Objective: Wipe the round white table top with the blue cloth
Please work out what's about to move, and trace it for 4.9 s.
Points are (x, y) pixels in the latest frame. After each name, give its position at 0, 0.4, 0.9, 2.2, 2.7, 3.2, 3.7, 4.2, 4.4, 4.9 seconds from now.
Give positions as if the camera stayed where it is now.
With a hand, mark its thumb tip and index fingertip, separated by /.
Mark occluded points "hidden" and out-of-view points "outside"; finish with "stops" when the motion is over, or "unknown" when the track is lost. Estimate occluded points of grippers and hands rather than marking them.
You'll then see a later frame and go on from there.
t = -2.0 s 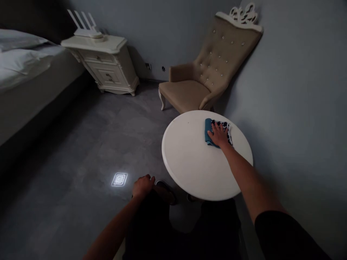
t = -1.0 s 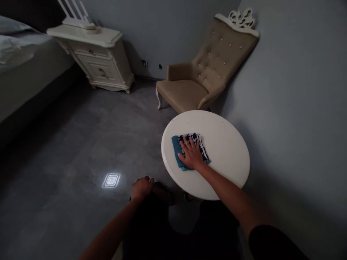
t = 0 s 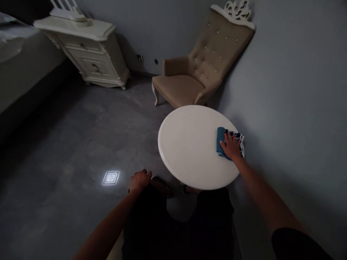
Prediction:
blue cloth with houndstooth pattern: (229, 143) (210, 170) (178, 135) (220, 170) (175, 145) (193, 112) (234, 132) (230, 174) (207, 181) (170, 144)
right hand: (221, 141)/(225, 134) (201, 173)/(202, 159) (167, 136)/(169, 126) (210, 171)/(212, 158) (163, 150)/(164, 137) (183, 109)/(188, 104) (227, 126)/(232, 123) (221, 176)/(224, 163) (195, 186)/(198, 170) (156, 150)/(157, 138)

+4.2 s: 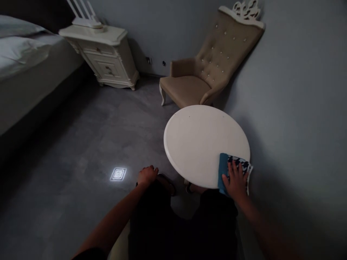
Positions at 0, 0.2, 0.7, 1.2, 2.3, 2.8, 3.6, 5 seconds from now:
blue cloth with houndstooth pattern: (234, 173) (211, 179) (175, 141) (193, 111) (245, 162) (199, 177) (174, 121) hidden
right hand: (224, 174)/(228, 162) (199, 183)/(202, 168) (162, 146)/(163, 135) (183, 108)/(187, 104) (240, 161)/(246, 155) (187, 185)/(187, 170) (162, 121)/(165, 117) unknown

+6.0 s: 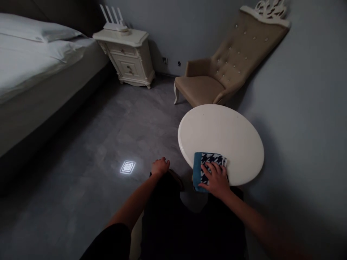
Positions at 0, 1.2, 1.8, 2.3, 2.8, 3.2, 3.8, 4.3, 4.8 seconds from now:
blue cloth with houndstooth pattern: (209, 170) (205, 105) (249, 128) (253, 142) (259, 163) (266, 187) (221, 169) (195, 152) (187, 120)
right hand: (200, 184)/(199, 165) (199, 100)/(202, 101) (249, 120)/(253, 122) unknown

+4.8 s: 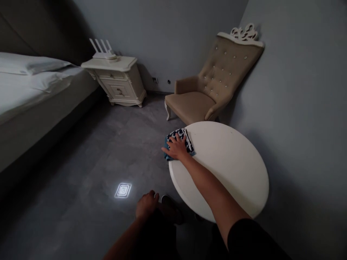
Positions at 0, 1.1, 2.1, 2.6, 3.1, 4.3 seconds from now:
blue cloth with houndstooth pattern: (178, 144) (253, 146) (254, 201) (215, 201) (194, 163) (241, 179)
left hand: (157, 193)/(155, 198) (171, 184)/(169, 184) (163, 198)/(159, 194) unknown
right hand: (162, 148)/(167, 143) (246, 139)/(253, 137) (237, 194)/(247, 184) (195, 207)/(203, 186) (179, 171)/(184, 154) (228, 176)/(233, 166)

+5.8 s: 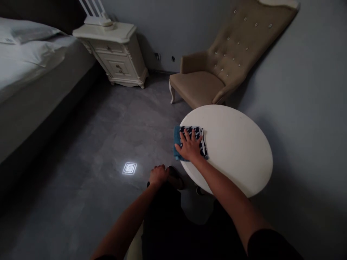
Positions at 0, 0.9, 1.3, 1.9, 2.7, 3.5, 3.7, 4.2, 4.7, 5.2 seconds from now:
blue cloth with houndstooth pattern: (190, 143) (196, 148) (207, 175) (202, 118) (214, 163) (212, 137) (211, 120) (215, 118) (230, 182) (224, 161)
left hand: (168, 168)/(164, 170) (167, 172)/(162, 170) (169, 172)/(164, 170) (169, 167)/(165, 170) (174, 171)/(170, 167) (169, 170)/(167, 173) (169, 168)/(167, 171) (171, 165)/(169, 168) (175, 170)/(170, 169) (173, 167)/(169, 170)
right hand: (176, 144)/(180, 132) (182, 150)/(186, 137) (192, 180)/(194, 163) (191, 116)/(195, 109) (199, 164)/(202, 150) (199, 136)/(203, 126) (200, 118)/(204, 111) (203, 115)/(207, 109) (217, 182)/(219, 167) (214, 156)/(215, 145)

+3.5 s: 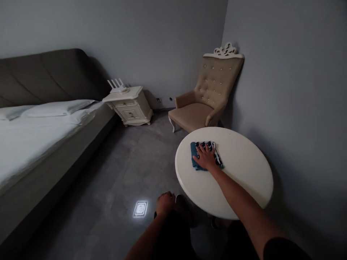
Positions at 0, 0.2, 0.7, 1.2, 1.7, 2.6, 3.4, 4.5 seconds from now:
blue cloth with houndstooth pattern: (206, 155) (204, 141) (206, 138) (229, 197) (220, 176) (216, 142) (235, 196) (232, 143)
left hand: (173, 194)/(172, 198) (173, 192)/(172, 196) (174, 188)/(174, 193) (179, 194)/(175, 193) (177, 191)/(174, 195) (175, 188)/(173, 193) (177, 191)/(175, 195) (177, 186)/(175, 192)
right hand: (194, 156)/(197, 147) (193, 140)/(197, 134) (196, 138)/(199, 132) (216, 199)/(216, 183) (209, 172)/(210, 162) (209, 135)/(211, 131) (225, 191)/(224, 178) (224, 138)/(225, 134)

